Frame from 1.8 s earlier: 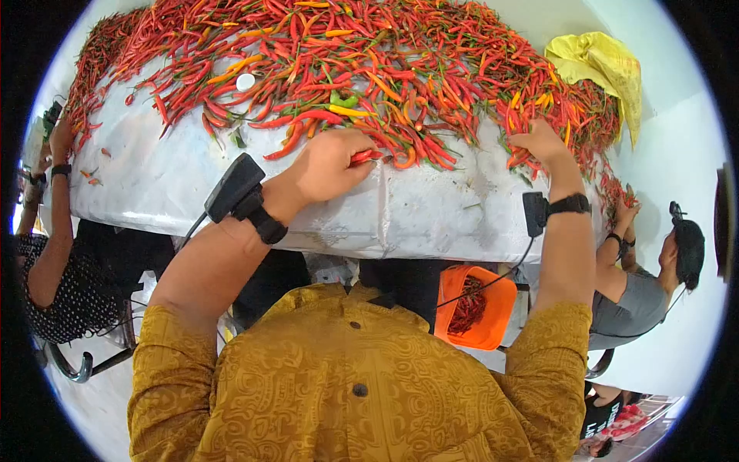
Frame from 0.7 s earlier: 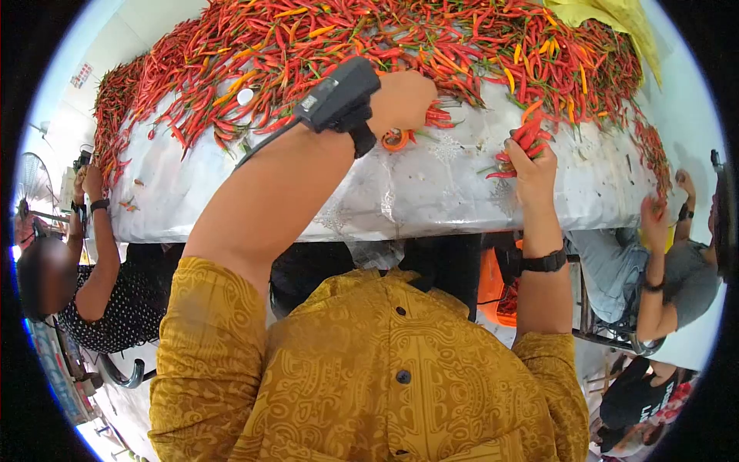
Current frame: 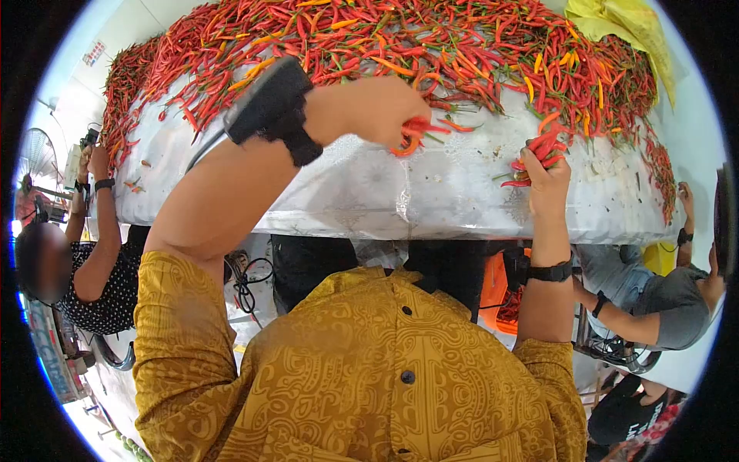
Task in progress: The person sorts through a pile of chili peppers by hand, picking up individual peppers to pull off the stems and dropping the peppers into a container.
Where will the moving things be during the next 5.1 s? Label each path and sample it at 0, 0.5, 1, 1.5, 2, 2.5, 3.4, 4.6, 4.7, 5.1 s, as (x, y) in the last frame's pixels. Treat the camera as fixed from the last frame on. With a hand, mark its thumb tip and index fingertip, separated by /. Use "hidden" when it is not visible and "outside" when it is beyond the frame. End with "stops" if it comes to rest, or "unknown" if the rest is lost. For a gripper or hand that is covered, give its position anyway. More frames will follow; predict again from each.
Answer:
bunch of red chili peppers: (542, 150) (539, 150) (541, 150) (541, 151) (541, 151) (539, 152) (537, 152) (539, 147) (524, 144) (453, 118)
handful of red chili peppers: (415, 128) (418, 89) (424, 105) (400, 50) (378, 58) (359, 107) (377, 105) (342, 144) (345, 114) (414, 111)
left hand: (402, 137)/(416, 127) (407, 109)/(418, 92) (402, 119)/(408, 103) (386, 75)/(397, 58) (369, 76)/(378, 58) (344, 100)/(365, 87) (363, 120)/(374, 99) (337, 161)/(342, 134) (349, 144)/(349, 120) (427, 108)/(427, 98)
right hand: (525, 150)/(529, 147) (523, 152)/(526, 149) (524, 151)/(527, 148) (524, 150)/(527, 149) (523, 151)/(527, 150) (522, 152)/(526, 151) (519, 153)/(523, 152) (523, 147)/(528, 146) (507, 145)/(512, 141) (438, 113)/(437, 100)

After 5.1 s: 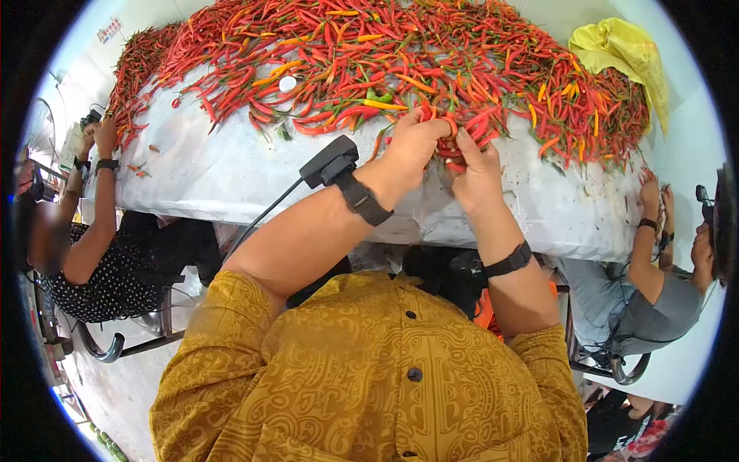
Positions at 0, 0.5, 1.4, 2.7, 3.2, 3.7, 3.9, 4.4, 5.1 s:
left hand: (452, 125)/(451, 116) (459, 123)/(453, 115) (484, 137)/(481, 128) (372, 139)/(377, 122) (373, 145)/(380, 132) (377, 151)/(386, 138) (378, 151)/(384, 136) (375, 146)/(374, 130) (402, 139)/(406, 119)
right hand: (460, 131)/(458, 119) (447, 135)/(454, 117) (469, 146)/(476, 127) (568, 303)/(576, 300) (512, 190)/(513, 173) (476, 148)/(475, 137) (475, 149)/(474, 141) (459, 147)/(465, 143) (445, 130)/(435, 115)

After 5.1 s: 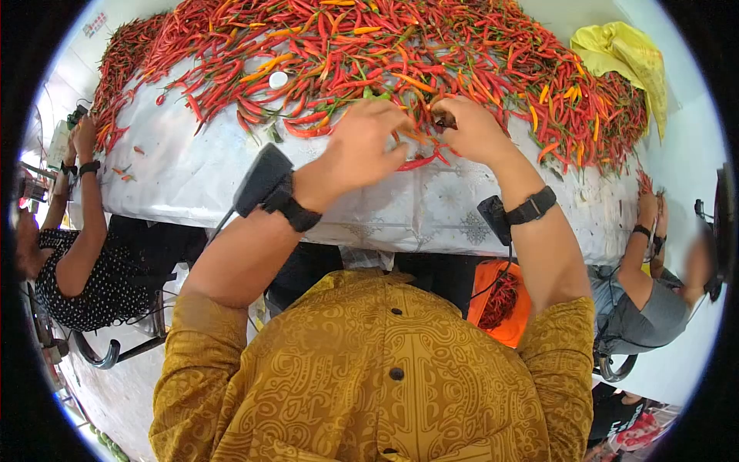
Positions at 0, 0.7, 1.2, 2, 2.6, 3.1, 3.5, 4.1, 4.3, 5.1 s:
long red chili pepper: (416, 163) (407, 152) (404, 147) (391, 131) (400, 139) (397, 135) (398, 133) (392, 121) hidden hidden
bunch of orange and red chili peppers: hidden hidden hidden hidden hidden hidden hidden (518, 148) (527, 140) (462, 123)
left hand: (401, 145)/(406, 124) (400, 159)/(407, 137) (399, 154)/(396, 138) (386, 143)/(386, 124) (390, 150)/(406, 132) (389, 151)/(405, 126) (378, 145)/(403, 123) (381, 129)/(391, 115) (371, 117)/(378, 101) (370, 88)/(366, 76)
right hand: (445, 134)/(435, 117) (481, 143)/(462, 134) (491, 146)/(480, 139) (480, 138)/(486, 130) (499, 141)/(497, 130) (511, 154)/(516, 154) (524, 160)/(517, 146) (512, 160)/(522, 155) (523, 154)/(527, 147) (466, 131)/(472, 125)

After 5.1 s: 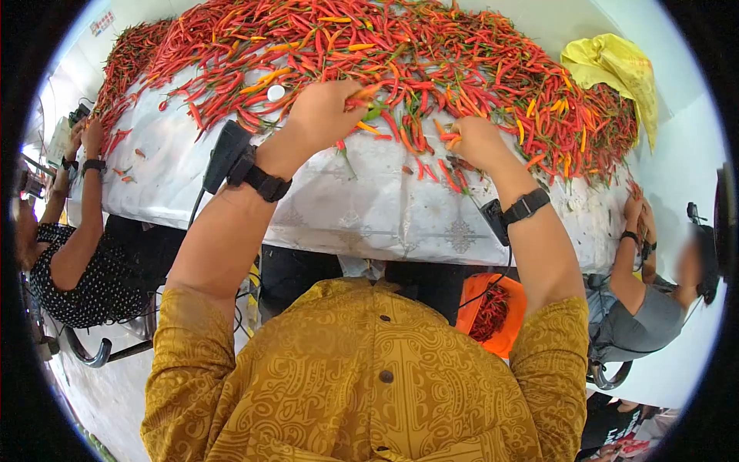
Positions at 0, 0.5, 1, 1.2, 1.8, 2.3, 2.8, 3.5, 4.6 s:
handful of red and orange chili peppers: (361, 98) (365, 114) (355, 125) (352, 141) (370, 120) (377, 108) (385, 120) (370, 92) (348, 93)
bunch of orange and red chili peppers: (449, 136) (435, 119) (417, 136) (434, 130) (423, 132) (411, 140) (423, 124) (411, 119) (420, 98)
left hand: (360, 102)/(358, 92) (360, 123)/(361, 108) (356, 143)/(351, 125) (345, 154)/(347, 135) (374, 137)/(366, 114) (373, 120)/(370, 109) (370, 123)/(386, 114) (361, 101)/(366, 83) (346, 108)/(347, 91)
right hand: (453, 144)/(458, 139) (433, 130)/(438, 124) (426, 147)/(429, 136) (437, 141)/(437, 130) (429, 141)/(430, 132) (415, 154)/(416, 142) (429, 143)/(425, 131) (412, 136)/(418, 124) (420, 117)/(419, 107)

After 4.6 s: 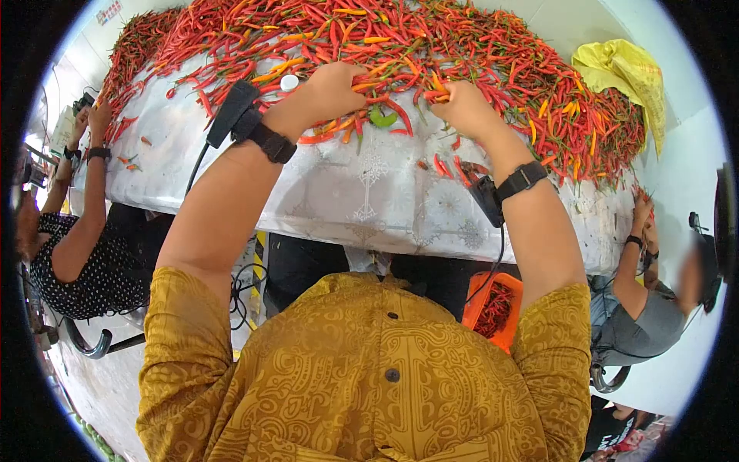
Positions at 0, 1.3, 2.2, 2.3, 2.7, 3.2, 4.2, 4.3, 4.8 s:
handful of red and orange chili peppers: (365, 85) (356, 117) (380, 125) (381, 130) (372, 133) (367, 91) (426, 106) (429, 104) (434, 126)
bunch of orange and red chili peppers: (436, 94) (399, 117) (455, 107) (447, 100) (402, 94) (430, 86) (459, 110) (461, 111) (460, 122)
left hand: (363, 100)/(364, 83) (339, 133)/(357, 107) (370, 134)/(387, 118) (376, 135)/(390, 121) (363, 141)/(375, 127) (389, 87)/(388, 78) (451, 101)/(456, 107) (454, 101)/(460, 103) (461, 100)/(470, 108)
right hand: (437, 113)/(435, 102) (410, 136)/(415, 125) (457, 132)/(455, 119) (445, 120)/(445, 109) (406, 112)/(408, 99) (415, 86)/(415, 76) (423, 122)/(432, 97) (426, 125)/(435, 100) (427, 136)/(436, 110)

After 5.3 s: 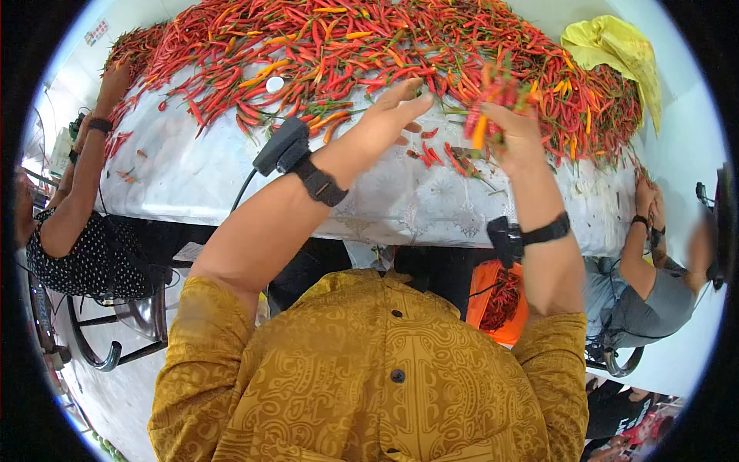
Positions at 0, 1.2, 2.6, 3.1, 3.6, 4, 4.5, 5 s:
clump of damaged chili pieces: (447, 157) (447, 157) (416, 139) (415, 137) (414, 130) (542, 212) hidden hidden
left hand: (433, 97)/(419, 85) (395, 121)/(398, 108) (393, 122)/(397, 110) (393, 120)/(398, 111) (391, 117)/(396, 108) (395, 122)/(399, 111) (398, 128)/(402, 116) (394, 130)/(401, 115)
right hand: (483, 106)/(489, 89) (582, 273)/(590, 266) (428, 157)/(446, 149) (439, 159)/(445, 149) (437, 145)/(437, 133) (548, 227)/(554, 222) (553, 206)/(556, 188) (448, 103)/(440, 71)

